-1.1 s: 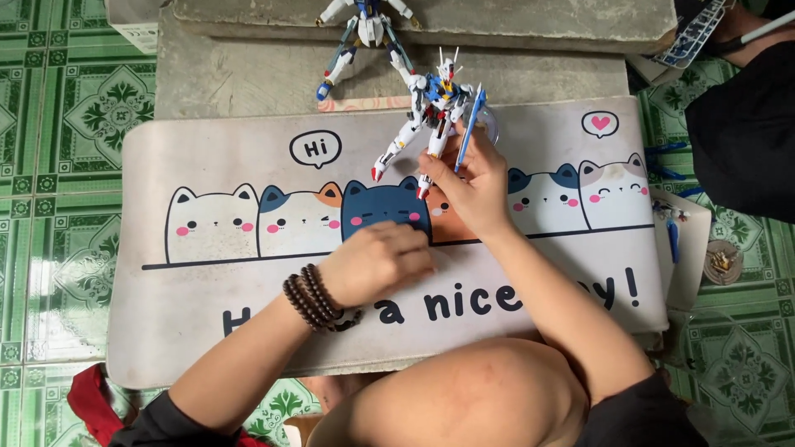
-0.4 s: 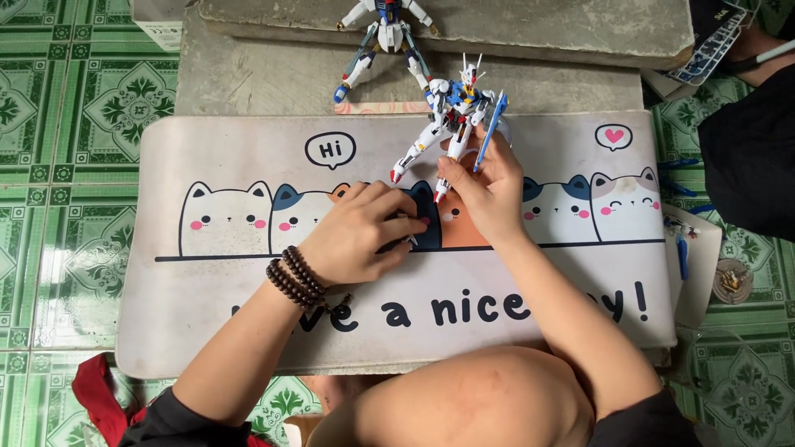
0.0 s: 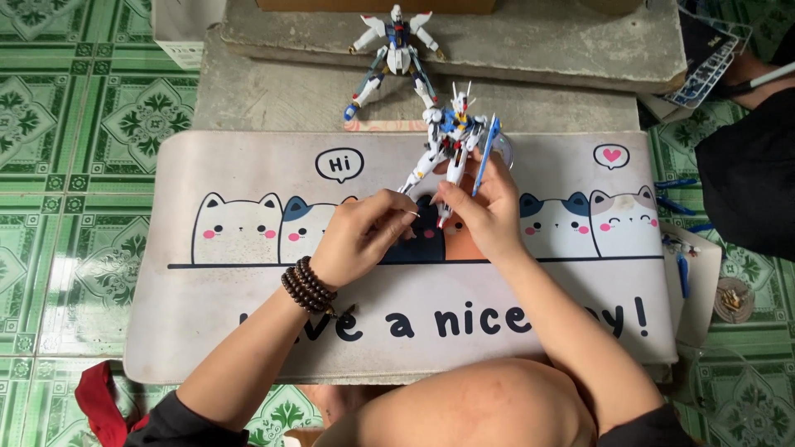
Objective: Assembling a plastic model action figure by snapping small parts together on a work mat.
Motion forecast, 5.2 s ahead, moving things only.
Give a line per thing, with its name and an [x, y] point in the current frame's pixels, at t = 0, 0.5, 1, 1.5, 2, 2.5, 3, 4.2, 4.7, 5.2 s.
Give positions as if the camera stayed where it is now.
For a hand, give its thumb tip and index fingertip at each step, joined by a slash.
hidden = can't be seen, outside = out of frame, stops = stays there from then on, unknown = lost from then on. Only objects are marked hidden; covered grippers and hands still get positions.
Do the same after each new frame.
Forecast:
white and blue robot model with blue shield: [456, 142] [445, 148] [466, 147] [491, 136] [464, 148] [444, 158] [440, 157] [435, 161] [430, 167] [428, 165]
left hand: [408, 221]/[411, 213] [399, 209]/[394, 192] [406, 221]/[411, 211] [412, 237]/[408, 223] [410, 220]/[408, 209] [403, 218]/[410, 201] [408, 214]/[412, 194] [407, 215]/[412, 201] [408, 212]/[411, 206] [405, 208]/[413, 208]
right hand: [445, 186]/[457, 145] [434, 193]/[446, 154] [465, 168]/[475, 143] [480, 161]/[495, 147] [439, 196]/[447, 157] [431, 199]/[441, 154] [431, 202]/[446, 154] [428, 207]/[450, 151] stops

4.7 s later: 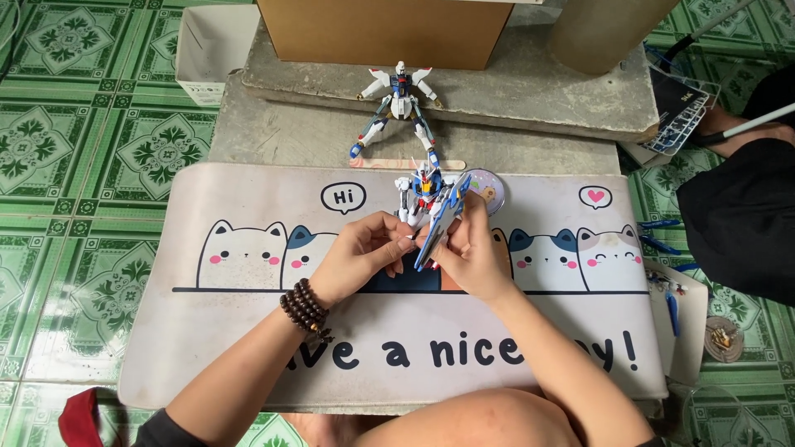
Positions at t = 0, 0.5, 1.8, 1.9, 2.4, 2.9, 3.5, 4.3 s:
white and blue robot model with blue shield: [429, 204] [426, 202] [423, 207] [423, 204] [433, 199] [430, 201] [445, 210] [449, 211]
right hand: [426, 241]/[448, 190] [429, 241]/[451, 188] [427, 245]/[454, 188] [427, 244]/[455, 189] [432, 238]/[463, 179] [431, 244]/[456, 184] [424, 236]/[454, 171] [429, 232]/[460, 176]

